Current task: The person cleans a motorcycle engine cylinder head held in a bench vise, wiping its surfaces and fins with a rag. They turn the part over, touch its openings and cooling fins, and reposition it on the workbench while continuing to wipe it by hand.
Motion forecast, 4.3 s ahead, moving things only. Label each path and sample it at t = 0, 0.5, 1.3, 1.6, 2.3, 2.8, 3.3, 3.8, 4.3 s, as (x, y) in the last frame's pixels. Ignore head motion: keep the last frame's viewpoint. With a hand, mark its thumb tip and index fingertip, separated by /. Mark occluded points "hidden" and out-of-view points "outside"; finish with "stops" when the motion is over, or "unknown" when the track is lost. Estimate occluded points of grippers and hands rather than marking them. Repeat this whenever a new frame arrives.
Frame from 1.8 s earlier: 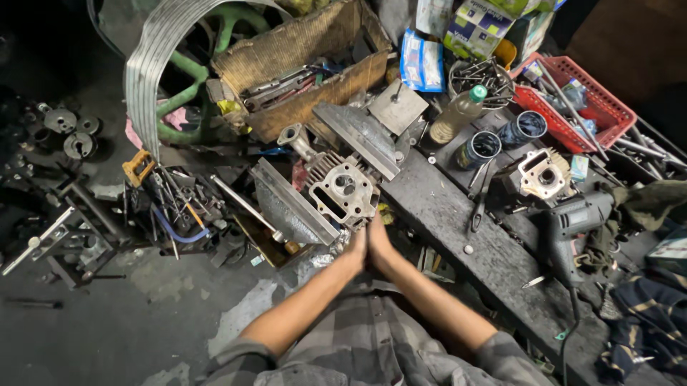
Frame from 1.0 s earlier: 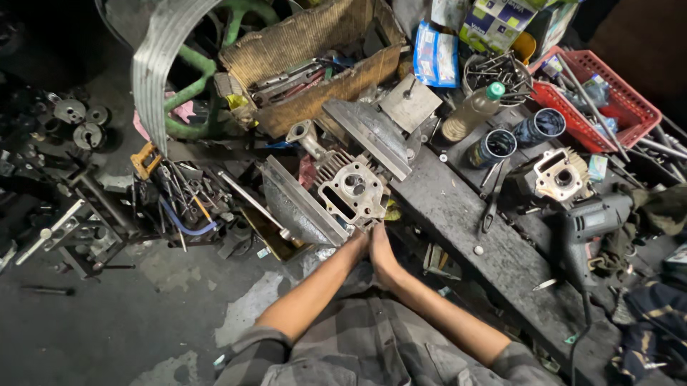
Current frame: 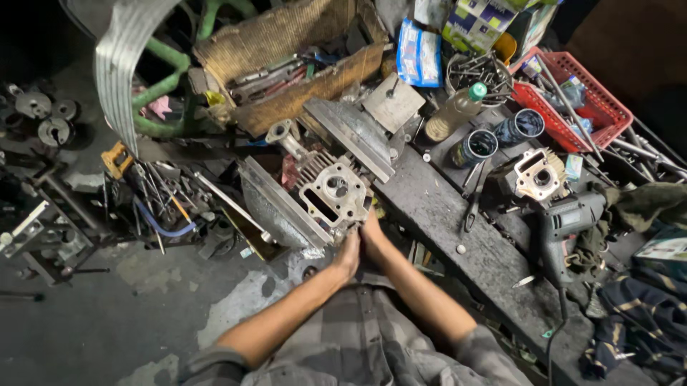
left hand: (352, 213)/(353, 209) (353, 231)/(354, 222) (350, 244)/(348, 233) (356, 231)/(354, 220) (360, 227)/(361, 222) (360, 223)/(363, 221) (362, 217)/(366, 217) (361, 230)/(367, 231) (359, 223)/(360, 220)
right hand: (357, 197)/(349, 191) (357, 197)/(348, 192) (342, 228)/(340, 217) (358, 221)/(352, 211) (364, 206)/(354, 202) (364, 214)/(356, 206) (365, 213)/(354, 211) (361, 210)/(351, 205) (354, 200)/(346, 196)

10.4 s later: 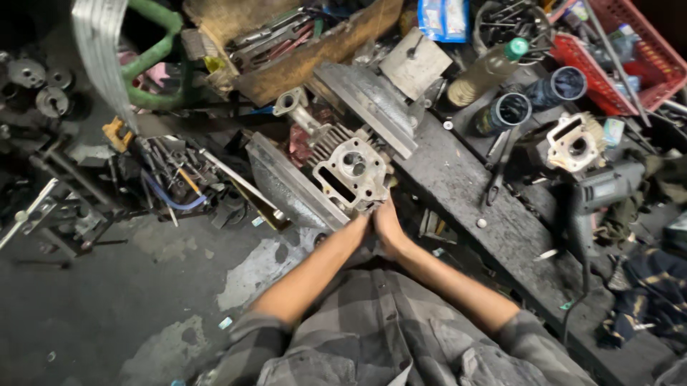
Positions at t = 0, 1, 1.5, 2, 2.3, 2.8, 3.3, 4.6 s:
left hand: (371, 187)/(374, 180) (377, 188)/(379, 182) (373, 196)/(376, 190) (375, 190)/(378, 183) (376, 194)/(378, 188) (377, 201)/(376, 193) (378, 205)/(377, 196) (388, 222)/(387, 211)
right hand: (381, 168)/(372, 158) (375, 175)/(364, 170) (365, 178)/(360, 167) (367, 176)/(361, 165) (369, 183)/(362, 174) (367, 182)/(363, 175) (370, 180)/(366, 169) (377, 190)/(373, 185)

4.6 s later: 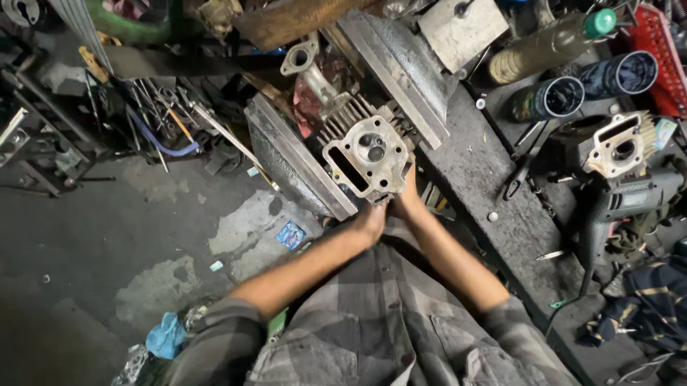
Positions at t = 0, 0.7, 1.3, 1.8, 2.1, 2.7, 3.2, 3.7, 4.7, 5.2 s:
left hand: (390, 193)/(390, 180) (387, 178)/(386, 165) (387, 177)/(388, 165) (386, 173)/(392, 163) (388, 177)/(392, 166) (359, 184)/(362, 176) (275, 173)/(286, 168) (231, 138)/(244, 131) (338, 126)/(349, 97) (297, 37)/(289, 12)
right hand: (384, 160)/(380, 152) (381, 155)/(374, 144) (387, 145)/(384, 131) (386, 159)/(381, 150) (383, 156)/(391, 141) (397, 134)/(386, 136) (379, 192)/(384, 184) (467, 145)/(505, 129) (387, 140)/(378, 122) (495, 186)/(507, 170)

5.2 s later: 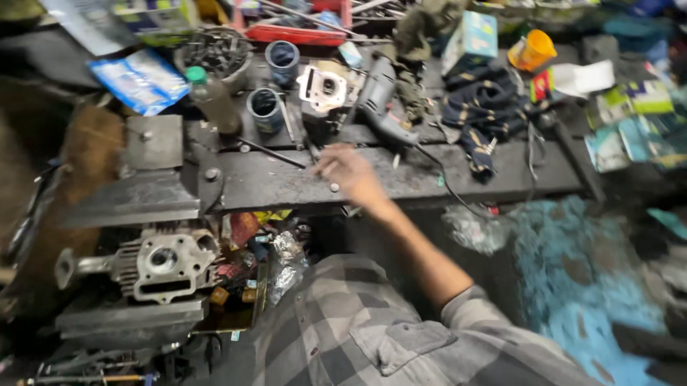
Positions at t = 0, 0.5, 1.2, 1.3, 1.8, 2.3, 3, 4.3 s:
dark navy rag with tan stripes: (483, 109) (492, 107) (363, 315) (344, 309) (400, 271) (564, 233) (441, 255) (423, 272)
small metal engine valve: hidden hidden (293, 308) (307, 298) (323, 299) (363, 336) (355, 296) (385, 263)
left hand: (96, 249)/(78, 242) (45, 305)/(33, 299) (291, 323)/(298, 306) (302, 310)/(308, 293) (321, 307)/(323, 295) (365, 346)/(360, 338) (354, 316)/(349, 307) (390, 274)/(377, 269)
right hand: (325, 169)/(318, 155) (528, 60)/(541, 49) (393, 264)/(383, 251) (363, 292)/(359, 271) (411, 259)/(401, 253) (494, 232)/(479, 234) (416, 247)/(411, 246) (387, 274)/(378, 259)

